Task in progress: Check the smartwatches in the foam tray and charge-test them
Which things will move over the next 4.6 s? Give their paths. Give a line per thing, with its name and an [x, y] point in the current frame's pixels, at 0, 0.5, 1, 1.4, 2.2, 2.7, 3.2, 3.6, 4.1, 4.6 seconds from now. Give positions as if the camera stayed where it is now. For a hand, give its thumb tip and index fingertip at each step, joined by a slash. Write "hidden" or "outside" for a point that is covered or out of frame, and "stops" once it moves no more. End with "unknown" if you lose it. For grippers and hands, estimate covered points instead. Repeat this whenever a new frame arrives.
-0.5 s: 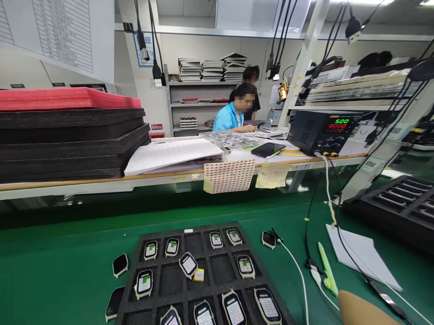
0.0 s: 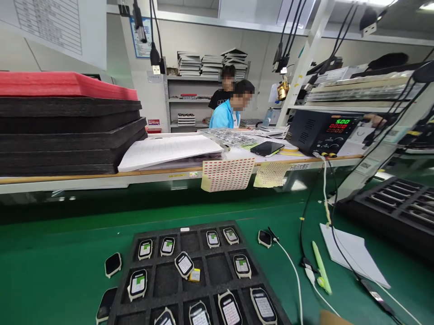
smartwatch with silver case: hidden [134, 246] [163, 236] [170, 242] [165, 238] [164, 238] [162, 238] [164, 236] [165, 242] [162, 240]
smartwatch with silver case: hidden [203, 223] [199, 227] [201, 234] [200, 236] [200, 237] [197, 241] [196, 240] [200, 243] [196, 242]

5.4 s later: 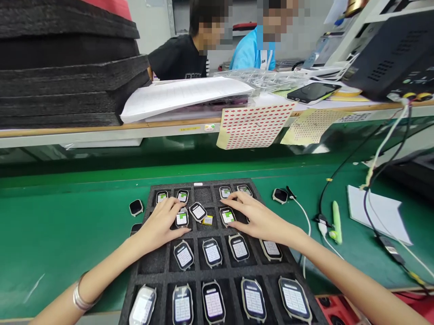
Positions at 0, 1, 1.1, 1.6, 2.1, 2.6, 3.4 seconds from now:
smartwatch with yellow battery: [198, 212] [194, 194] [194, 193] [208, 170] [224, 157] [222, 160] hidden
smartwatch with yellow battery: [184, 255] [187, 240] [189, 241] [179, 196] [191, 185] [185, 176] [180, 184]
left hand: [187, 226]/[187, 207] [188, 248]/[184, 235] [187, 248]/[185, 234] [190, 203]/[191, 185] [201, 200]/[202, 179] [190, 192]/[191, 170] [187, 180]/[191, 172]
right hand: [232, 221]/[221, 203] [200, 208]/[192, 193] [200, 207]/[194, 192] [208, 182]/[202, 166] [215, 183]/[215, 160] [216, 180]/[211, 163] [228, 175]/[215, 170]

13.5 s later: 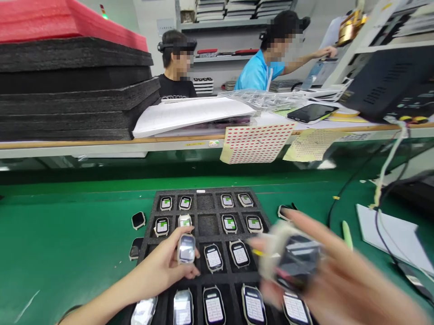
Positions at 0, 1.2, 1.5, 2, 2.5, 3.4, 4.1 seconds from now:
smartwatch with yellow battery: [293, 259] [219, 243] [219, 244] [222, 248] stops
left hand: [195, 264]/[195, 229] [212, 257]/[215, 220] [212, 259]/[215, 221] [215, 262]/[217, 223] [216, 262]/[215, 223] [217, 266]/[215, 224] [218, 266]/[218, 223]
right hand: [277, 270]/[257, 220] [223, 247]/[211, 222] [223, 237]/[211, 223] [221, 238]/[211, 230] [228, 260]/[217, 225] [225, 259]/[215, 227] [223, 251]/[212, 228]

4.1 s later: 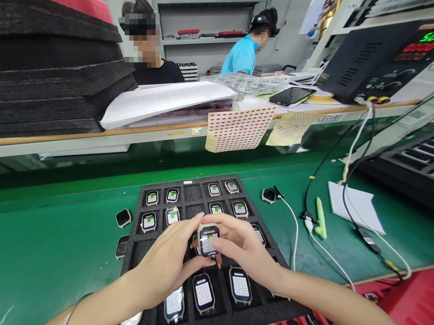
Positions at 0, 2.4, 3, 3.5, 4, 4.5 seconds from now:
smartwatch with yellow battery: [210, 239] hidden hidden [274, 207] [275, 213] [276, 219]
left hand: [205, 255]/[202, 214] [175, 198]/[177, 195] [182, 232]/[176, 239] [188, 243]/[190, 243] [200, 255]/[202, 243] [201, 258]/[208, 242]

